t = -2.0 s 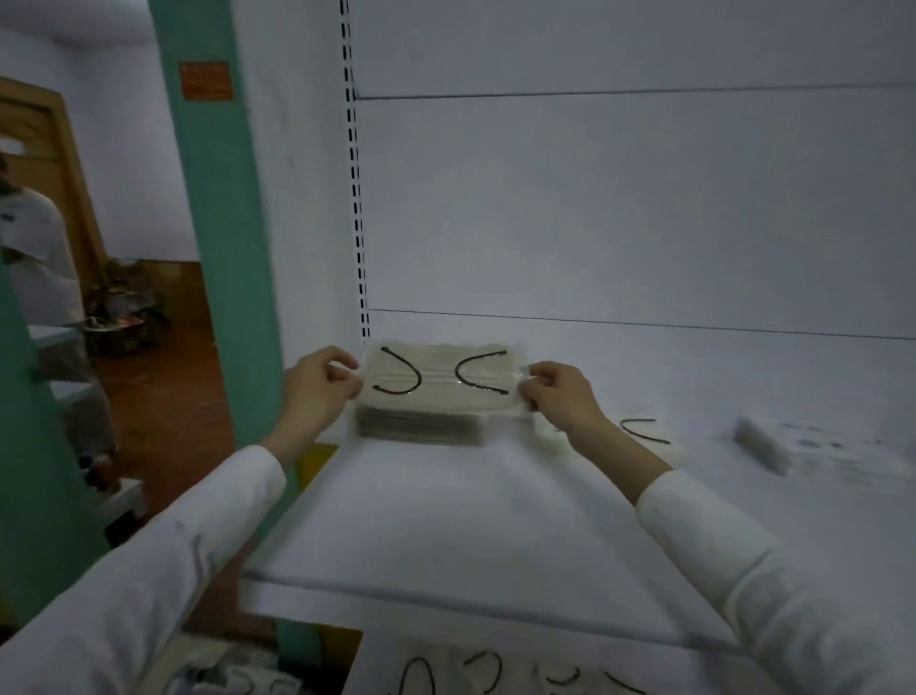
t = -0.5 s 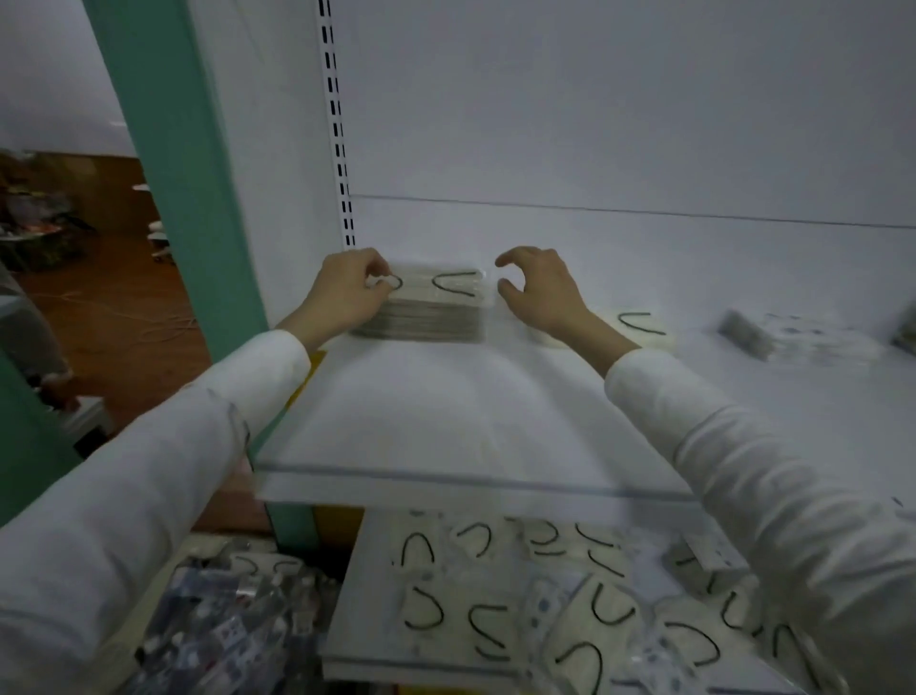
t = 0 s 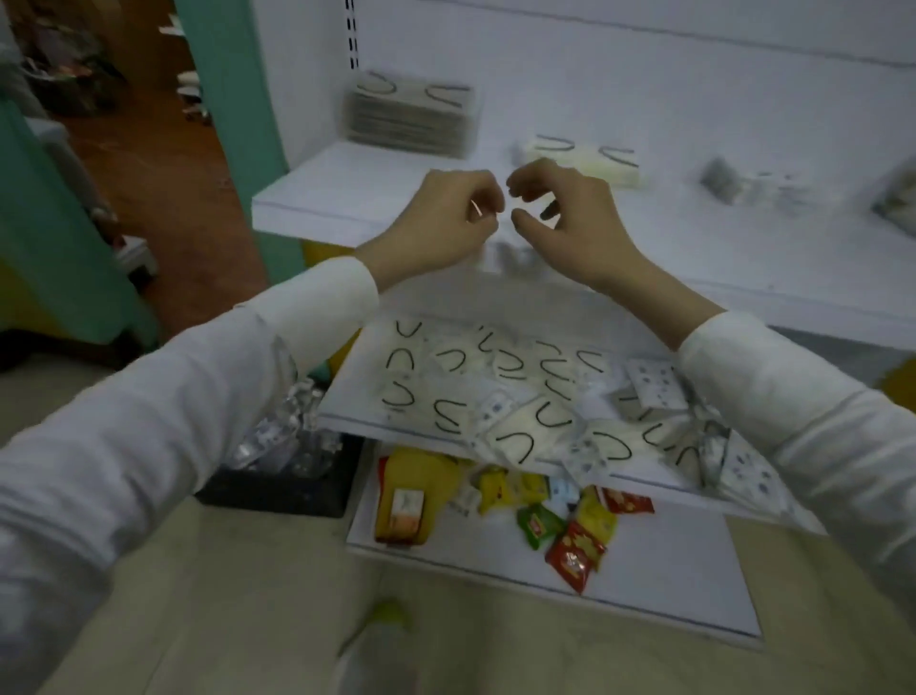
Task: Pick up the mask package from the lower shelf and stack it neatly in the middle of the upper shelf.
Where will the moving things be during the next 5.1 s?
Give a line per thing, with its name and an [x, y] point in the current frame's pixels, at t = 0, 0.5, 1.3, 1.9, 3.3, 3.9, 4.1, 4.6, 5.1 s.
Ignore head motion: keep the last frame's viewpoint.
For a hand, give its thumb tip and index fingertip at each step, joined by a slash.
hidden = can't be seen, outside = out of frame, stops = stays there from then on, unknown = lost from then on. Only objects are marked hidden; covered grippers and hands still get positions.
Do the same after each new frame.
cream mask pack with black loops: [425, 406] [425, 406] [423, 404] [439, 392] [322, 377] [355, 382] hidden hidden hidden
cream mask pack with black loops: [405, 345] [405, 345] [405, 345] [405, 345] [400, 339] [391, 340] [398, 376] [433, 396] [442, 397]
left hand: [486, 211]/[499, 206] [389, 402]/[393, 403] [367, 431]/[372, 434] [388, 425]/[392, 426] [313, 380]/[315, 372] [354, 370]/[359, 365] [370, 363]/[383, 368] [436, 394]/[427, 387] [440, 397]/[435, 386]
right hand: [517, 211]/[509, 187] [502, 395]/[487, 389] [446, 413]/[466, 389] [461, 405]/[466, 396] [409, 357]/[419, 355] [418, 361]/[419, 347] [423, 387]/[428, 383] [515, 426]/[521, 433] [535, 453]/[533, 449]

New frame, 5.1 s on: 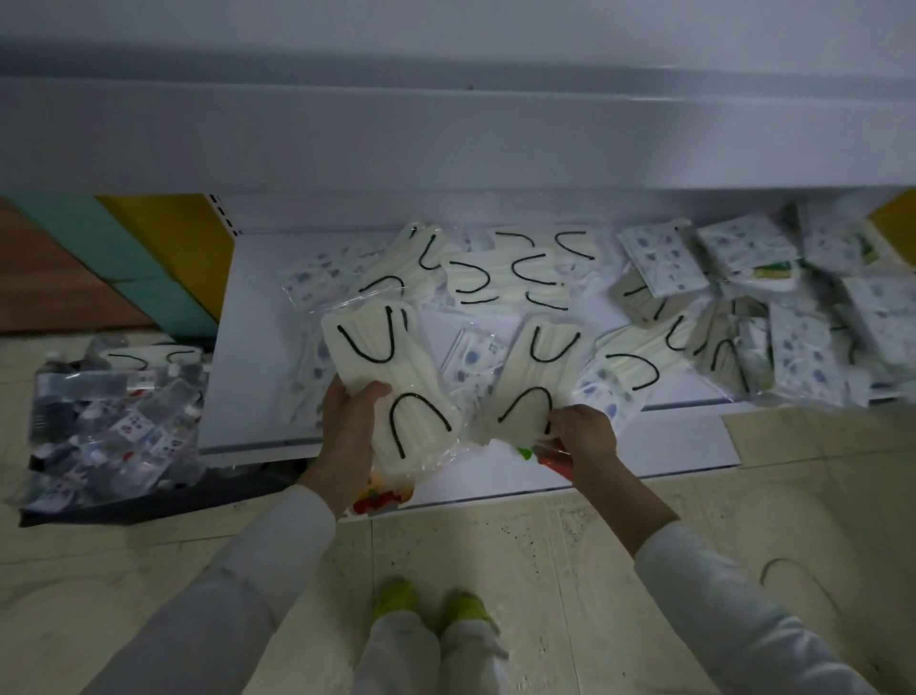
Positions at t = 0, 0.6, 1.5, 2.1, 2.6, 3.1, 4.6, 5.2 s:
cream mask pack with black loops: [535, 380] [453, 365] [544, 314] outside outside outside outside outside
left hand: [390, 384]/[376, 362] [397, 335]/[423, 330] unknown
right hand: [547, 420]/[545, 417] [518, 398]/[534, 407] [798, 399]/[838, 257] outside outside outside outside outside

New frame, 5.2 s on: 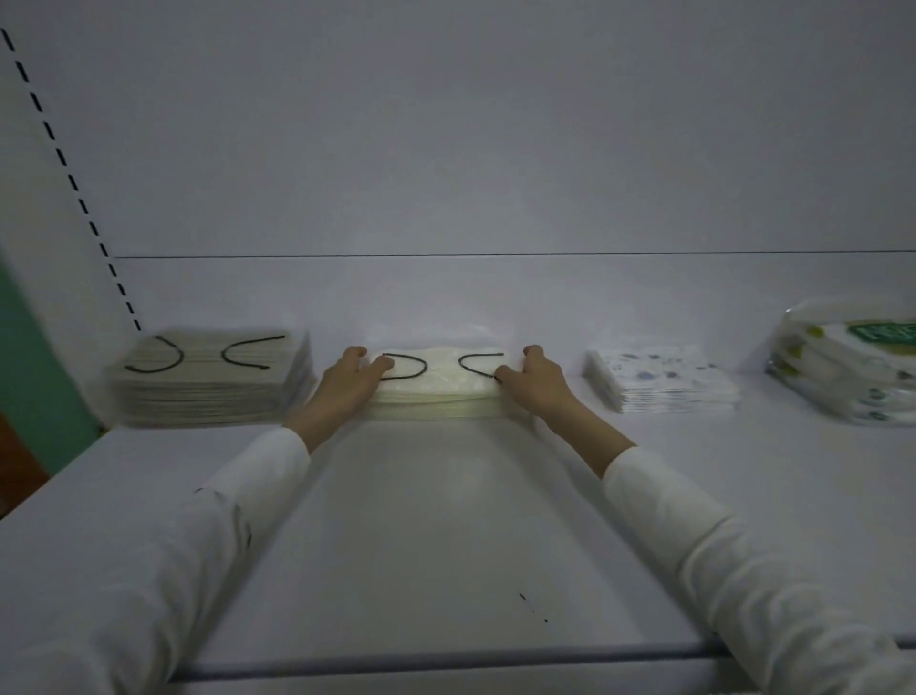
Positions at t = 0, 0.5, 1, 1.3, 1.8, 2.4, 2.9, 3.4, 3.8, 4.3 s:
left hand: [388, 356]/[367, 348] [395, 428]/[380, 355] [398, 422]/[361, 355] [389, 403]/[365, 343] [374, 399]/[352, 342] [325, 442]/[332, 410] outside outside outside outside
right hand: [501, 364]/[524, 357] [466, 417]/[501, 341] [476, 406]/[511, 337] [481, 388]/[509, 332] [472, 396]/[490, 351] [459, 417]/[467, 365] outside/[303, 670] outside outside outside

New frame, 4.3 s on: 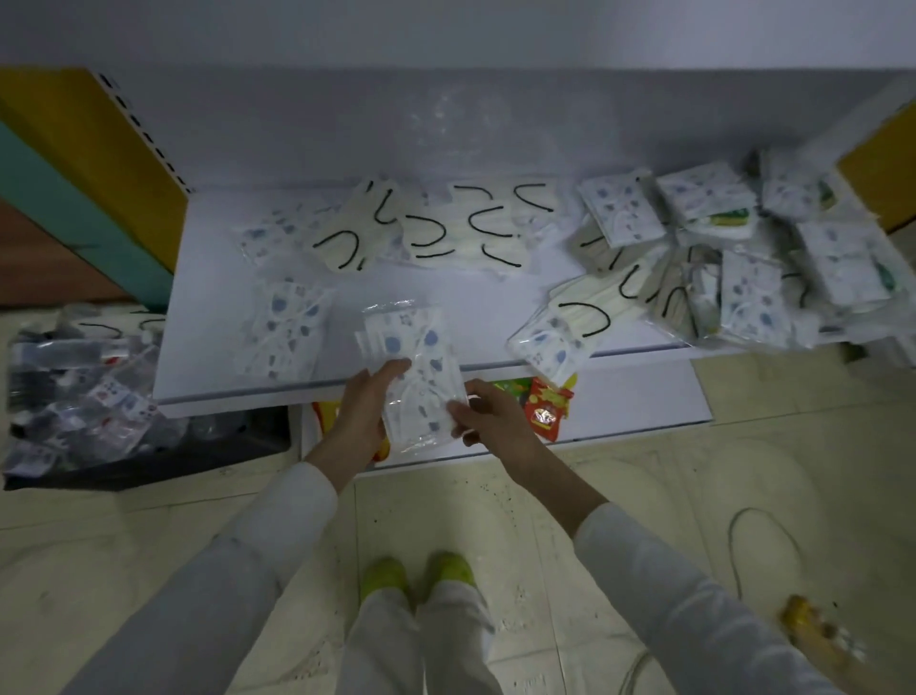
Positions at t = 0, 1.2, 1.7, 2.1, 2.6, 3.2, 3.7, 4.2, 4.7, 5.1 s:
blue-patterned mask pack: [551, 347] [378, 376] [208, 406] [138, 427] [183, 409] [300, 392] hidden hidden hidden hidden
blue-patterned mask pack: [288, 330] [288, 330] [288, 330] [286, 313] [252, 315] [227, 311] [94, 270] outside outside outside
left hand: [413, 364]/[414, 361] [342, 345]/[363, 357] [192, 402]/[173, 391] [117, 422]/[93, 405] [148, 394]/[143, 381] [237, 334]/[225, 319] outside unknown
right hand: [449, 404]/[449, 404] [421, 405]/[422, 408] [322, 358]/[323, 367] [279, 349]/[329, 327] [255, 349]/[258, 321] [260, 354]/[321, 276] [272, 291]/[195, 337] outside outside outside

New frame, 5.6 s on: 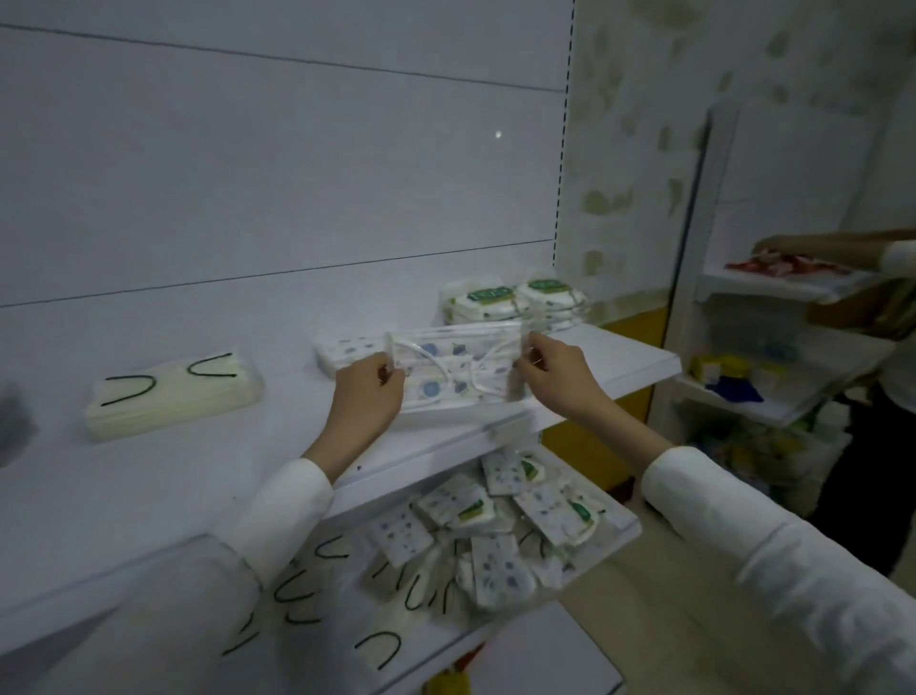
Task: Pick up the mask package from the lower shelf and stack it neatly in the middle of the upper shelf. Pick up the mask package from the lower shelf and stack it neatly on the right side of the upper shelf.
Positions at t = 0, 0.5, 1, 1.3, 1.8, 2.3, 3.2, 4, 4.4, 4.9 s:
blue-patterned mask pack: [457, 367] [395, 314] [361, 326] [367, 332] [378, 334] stops
blue-patterned mask pack: [501, 570] [501, 570] [501, 570] [501, 570] [501, 570] [501, 570] [501, 570] [504, 567] [490, 536] [486, 524]
left hand: [392, 367]/[389, 385] [337, 330]/[340, 323] [313, 342]/[315, 334] [325, 343]/[327, 347] [331, 319]/[331, 320] [402, 340]/[400, 333] [468, 575]/[474, 567] [472, 593]/[476, 589] [486, 551]/[481, 546] [486, 543]/[482, 519]
right hand: [520, 357]/[529, 369] [443, 304]/[451, 308] [397, 315]/[399, 306] [401, 323]/[399, 322] [397, 304]/[392, 300] [446, 316]/[437, 302] [534, 517]/[525, 527] [516, 576]/[529, 561] [509, 548]/[500, 538] [538, 506]/[533, 510]

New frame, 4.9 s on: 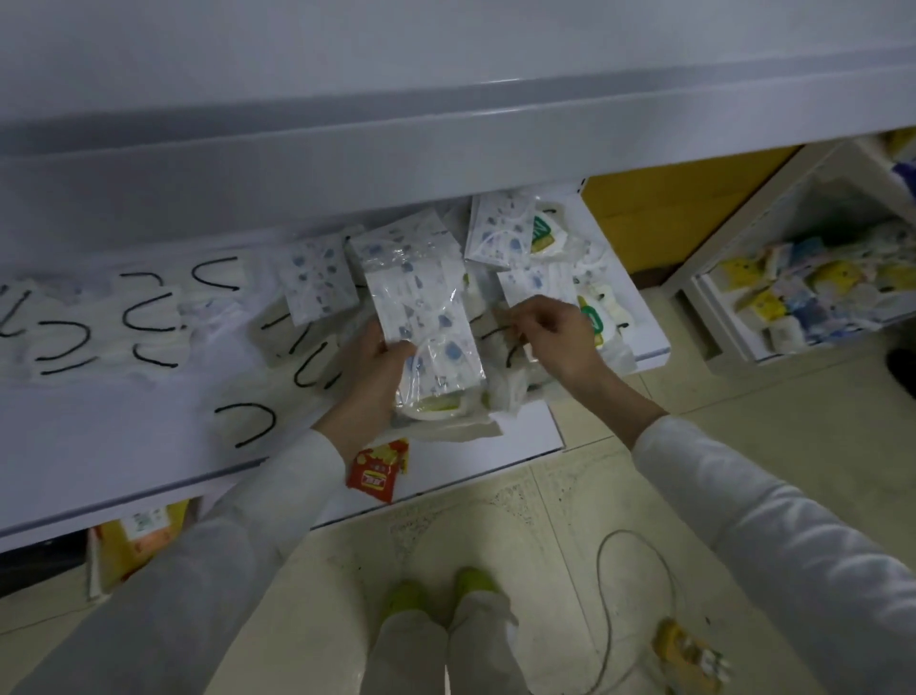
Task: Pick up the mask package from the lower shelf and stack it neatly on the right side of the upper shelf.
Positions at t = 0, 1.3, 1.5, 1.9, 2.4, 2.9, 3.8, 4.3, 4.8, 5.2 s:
blue-patterned mask pack: [425, 318] [400, 322] hidden hidden hidden hidden hidden hidden hidden hidden
blue-patterned mask pack: [541, 287] [471, 291] [440, 304] [415, 320] [412, 321] hidden hidden hidden hidden hidden
blue-patterned mask pack: [499, 229] [499, 229] [499, 229] [499, 229] [513, 247] [467, 312] [208, 294] outside outside outside
left hand: [412, 349]/[416, 312] [417, 315]/[431, 316] [399, 309]/[423, 313] [412, 329]/[397, 310] [397, 328]/[394, 310] [435, 289]/[445, 294] outside outside outside outside
right hand: [520, 317]/[509, 321] [502, 324]/[499, 314] [484, 336]/[472, 327] [519, 250]/[523, 259] [527, 250]/[526, 254] [498, 316]/[513, 331] [372, 290]/[339, 217] outside outside outside

